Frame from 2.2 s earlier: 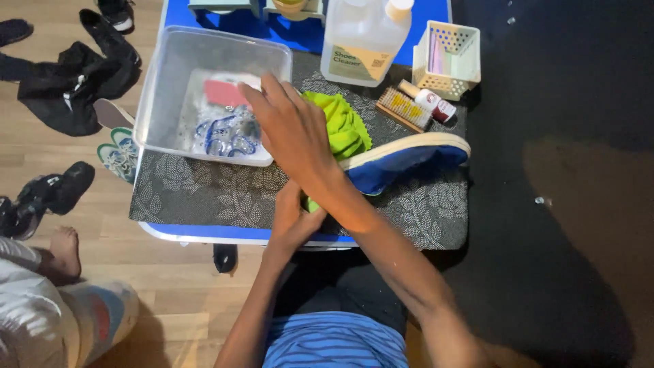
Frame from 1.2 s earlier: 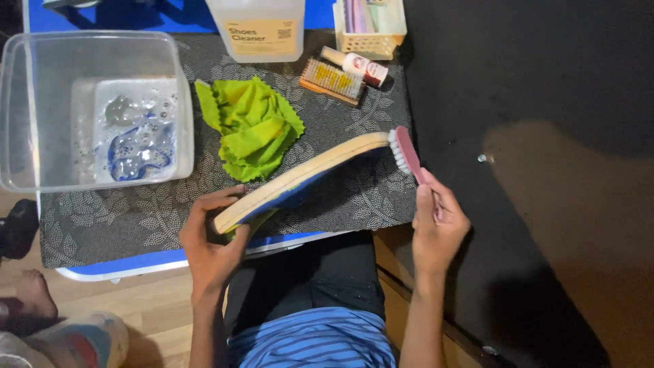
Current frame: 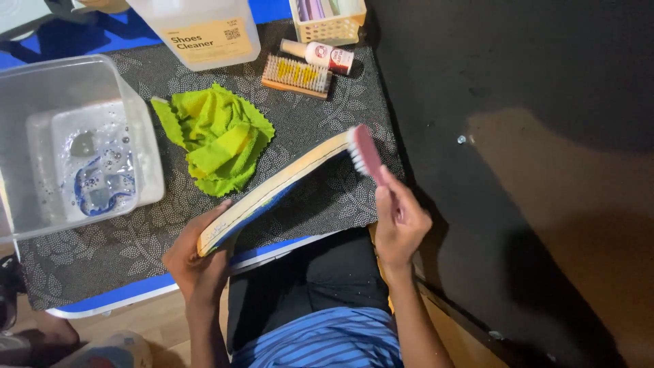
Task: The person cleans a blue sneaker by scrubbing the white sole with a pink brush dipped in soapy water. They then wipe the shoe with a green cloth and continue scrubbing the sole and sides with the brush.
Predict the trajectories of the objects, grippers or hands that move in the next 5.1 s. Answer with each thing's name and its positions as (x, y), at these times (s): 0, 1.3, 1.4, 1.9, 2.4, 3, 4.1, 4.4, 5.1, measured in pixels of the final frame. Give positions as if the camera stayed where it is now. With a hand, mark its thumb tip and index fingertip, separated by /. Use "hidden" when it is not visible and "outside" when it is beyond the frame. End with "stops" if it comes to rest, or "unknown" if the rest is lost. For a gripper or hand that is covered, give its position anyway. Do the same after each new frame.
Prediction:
blue sneaker with white sole: (276, 189) (277, 185) (278, 184) (277, 184) (276, 184) (275, 179) (261, 183) stops
pink scrubbing brush: (372, 164) (369, 158) (372, 153) (376, 146) (372, 150) (371, 149) (332, 154) (342, 140) (341, 115)
left hand: (240, 224)/(225, 208) (238, 224)/(224, 208) (241, 223)/(224, 208) (237, 221)/(224, 207) (237, 221)/(224, 208) (237, 221)/(223, 205) (229, 233)/(214, 213) (225, 240)/(215, 213) (221, 233)/(213, 214)
right hand: (383, 189)/(386, 172) (374, 192)/(381, 167) (378, 186)/(385, 160) (383, 178)/(386, 153) (380, 182)/(381, 156) (377, 183)/(379, 158) (348, 174)/(345, 151) (354, 166)/(352, 142) (359, 141)/(352, 128)

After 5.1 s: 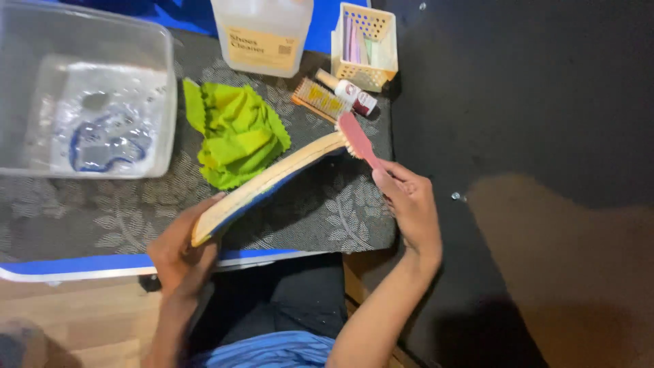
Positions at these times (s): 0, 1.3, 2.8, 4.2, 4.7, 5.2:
pink scrubbing brush: (363, 146) (348, 162) (356, 152) (366, 150) (380, 160) (385, 165)
left hand: (220, 223)/(220, 202) (223, 221)/(218, 200) (227, 218)/(220, 200) (231, 215)/(222, 199) (230, 216)/(219, 199) (226, 220)/(221, 201)
right hand: (373, 172)/(368, 160) (358, 186)/(357, 163) (357, 178)/(359, 178) (364, 176)/(374, 158) (375, 185)/(382, 170) (385, 190)/(393, 169)

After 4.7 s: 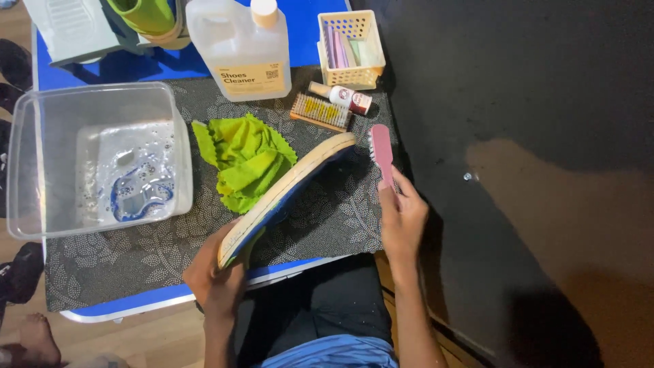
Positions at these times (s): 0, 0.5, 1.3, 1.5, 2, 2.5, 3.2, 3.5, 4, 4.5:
blue sneaker with white sole: (280, 194) (281, 194) (280, 195) (278, 195) (283, 191) (280, 189) (276, 202) (281, 205) (273, 217) (278, 206)
pink scrubbing brush: (384, 156) (390, 160) (360, 141) (361, 138) (365, 137) (362, 145) (308, 195) (315, 184) (302, 191) (329, 166)
left hand: (250, 237)/(237, 223) (247, 241)/(239, 225) (250, 238)/(240, 222) (253, 238)/(239, 222) (244, 240)/(238, 225) (245, 239)/(235, 224) (249, 238)/(242, 225) (238, 250)/(241, 225) (236, 256)/(245, 224) (245, 240)/(244, 224)
right hand: (382, 183)/(389, 165) (394, 186)/(400, 163) (367, 154)/(364, 136) (367, 147)/(362, 131) (365, 151)/(368, 134) (364, 154)/(367, 139) (292, 205)/(301, 190) (310, 194)/(306, 168) (287, 197)/(282, 186) (324, 164)/(315, 161)

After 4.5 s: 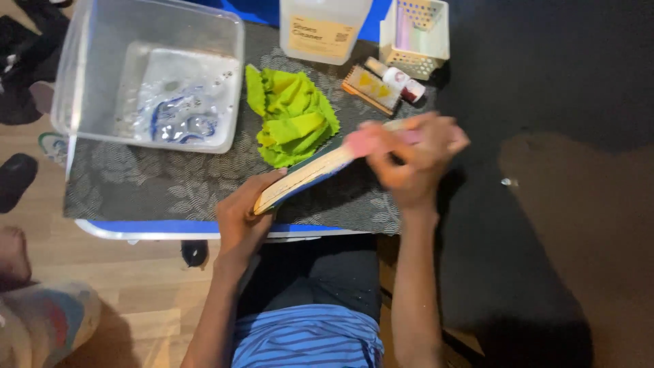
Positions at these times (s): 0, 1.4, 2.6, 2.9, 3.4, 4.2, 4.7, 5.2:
blue sneaker with white sole: (322, 169) (326, 164) (324, 163) (324, 159) (324, 161) (341, 142) (366, 181) (371, 155)
pink scrubbing brush: (380, 141) (405, 121) (387, 145) (402, 130) (402, 131) (342, 186) (403, 209) (208, 87)
left hand: (281, 194)/(287, 177) (287, 191)/(287, 175) (289, 190)/(285, 175) (288, 190)/(285, 173) (288, 190)/(285, 171) (375, 295)/(357, 235) (312, 187)/(296, 137) (293, 195)/(293, 177)
right hand: (376, 138)/(368, 134) (405, 111)/(399, 114) (365, 154)/(382, 151) (389, 139)/(397, 153) (398, 141)/(403, 160) (315, 206)/(355, 167) (421, 207)/(387, 192) (279, 119)/(227, 50)

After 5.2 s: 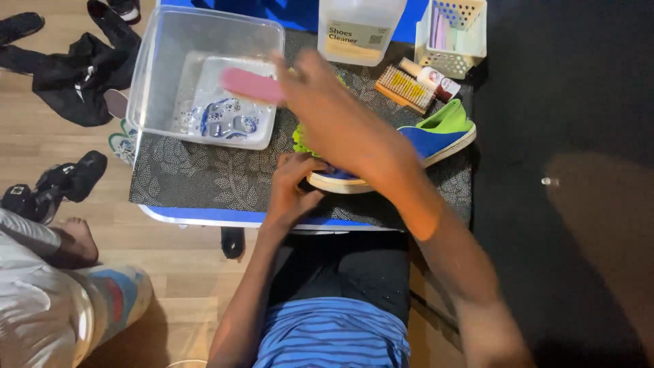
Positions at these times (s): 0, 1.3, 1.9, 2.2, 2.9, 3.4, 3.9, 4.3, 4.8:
blue sneaker with white sole: (404, 151) (383, 143) (385, 142) (381, 145) (383, 142) stops
pink scrubbing brush: (255, 86) (455, 140) (462, 144) (469, 152) (463, 148) (481, 143) (466, 146) (439, 150) (411, 157)
left hand: (326, 188)/(327, 172) (336, 174)/(329, 146) (335, 177)/(330, 150) (333, 178)/(329, 153) (333, 175)/(327, 150) (335, 175)/(327, 151) (333, 175)/(326, 149) stops
right hand: (316, 114)/(273, 52) (452, 158)/(467, 142) (460, 158)/(471, 144) (465, 165)/(476, 147) (462, 160)/(470, 141) (478, 152)/(491, 132) (460, 156)/(470, 138) (460, 154)/(468, 137) (406, 170)/(407, 144)

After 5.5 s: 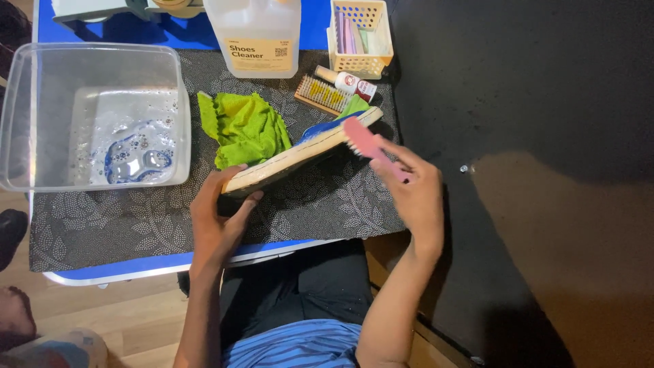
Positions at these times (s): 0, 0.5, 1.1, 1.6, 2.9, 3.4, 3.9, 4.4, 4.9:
pink scrubbing brush: (373, 148) (334, 154) (349, 159) (346, 160) (386, 140) (346, 173) (355, 157) (357, 162) (397, 139)
right hand: (374, 160)/(377, 136) (334, 170)/(336, 145) (349, 177)/(352, 149) (344, 175)/(348, 150) (391, 156)/(394, 132) (346, 189)/(346, 160) (359, 178)/(363, 148) (361, 181)/(362, 150) (395, 154)/(406, 129)

